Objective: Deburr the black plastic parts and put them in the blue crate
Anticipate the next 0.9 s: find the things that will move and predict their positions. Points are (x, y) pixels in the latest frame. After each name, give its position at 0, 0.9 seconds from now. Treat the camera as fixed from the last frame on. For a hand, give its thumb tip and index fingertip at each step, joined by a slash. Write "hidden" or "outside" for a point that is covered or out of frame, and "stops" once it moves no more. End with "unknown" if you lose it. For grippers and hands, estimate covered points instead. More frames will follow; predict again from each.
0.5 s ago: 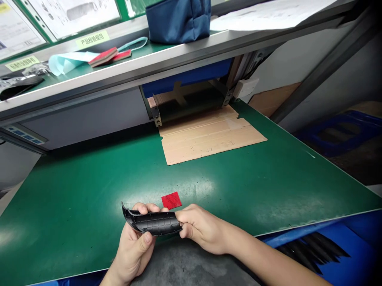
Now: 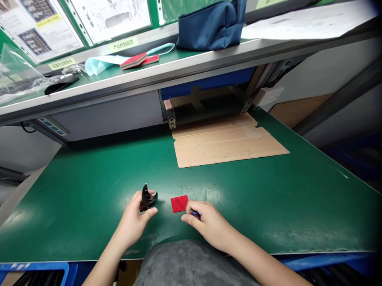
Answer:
long curved black plastic part: (147, 199) (156, 225)
blue craft knife: (195, 214) (212, 208)
left hand: (155, 207)/(154, 193) (170, 239)/(161, 215)
right hand: (181, 217)/(191, 220) (175, 237)/(190, 228)

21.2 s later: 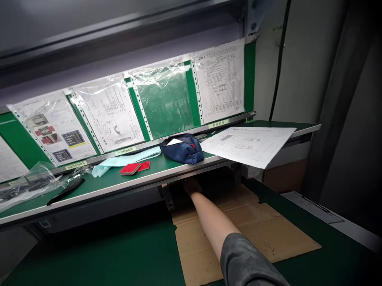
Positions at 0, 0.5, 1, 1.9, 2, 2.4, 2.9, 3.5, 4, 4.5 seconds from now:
bunch of black plastic parts: hidden (195, 196) outside outside outside outside outside outside outside outside
right hand: (184, 182)/(187, 181) (190, 193)/(192, 197) unknown

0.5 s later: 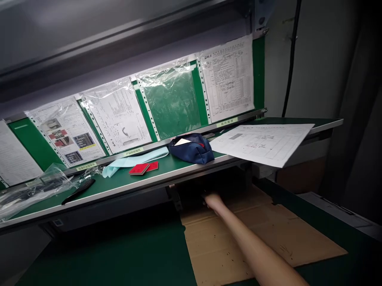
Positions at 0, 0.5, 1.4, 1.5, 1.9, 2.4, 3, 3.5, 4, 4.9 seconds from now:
bunch of black plastic parts: (205, 198) outside outside outside outside outside outside outside outside outside

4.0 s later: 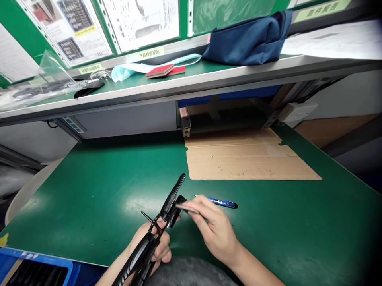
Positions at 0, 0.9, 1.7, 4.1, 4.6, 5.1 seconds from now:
blue craft knife: (221, 203) (221, 203) (221, 203) hidden (209, 203) (207, 226)
red sanding pad: (187, 208) (190, 216) (186, 213) stops
bunch of black plastic parts: (152, 238) (171, 242) (172, 200) (154, 209) (168, 238) (176, 248)
left hand: (165, 219)/(172, 227) (171, 222)/(160, 235) (164, 192)/(158, 202) (155, 204)/(163, 205) (164, 214)/(171, 209) (187, 230)/(192, 247)
right hand: (190, 214)/(178, 205) (189, 216)/(183, 201) (191, 193)/(190, 185) unknown

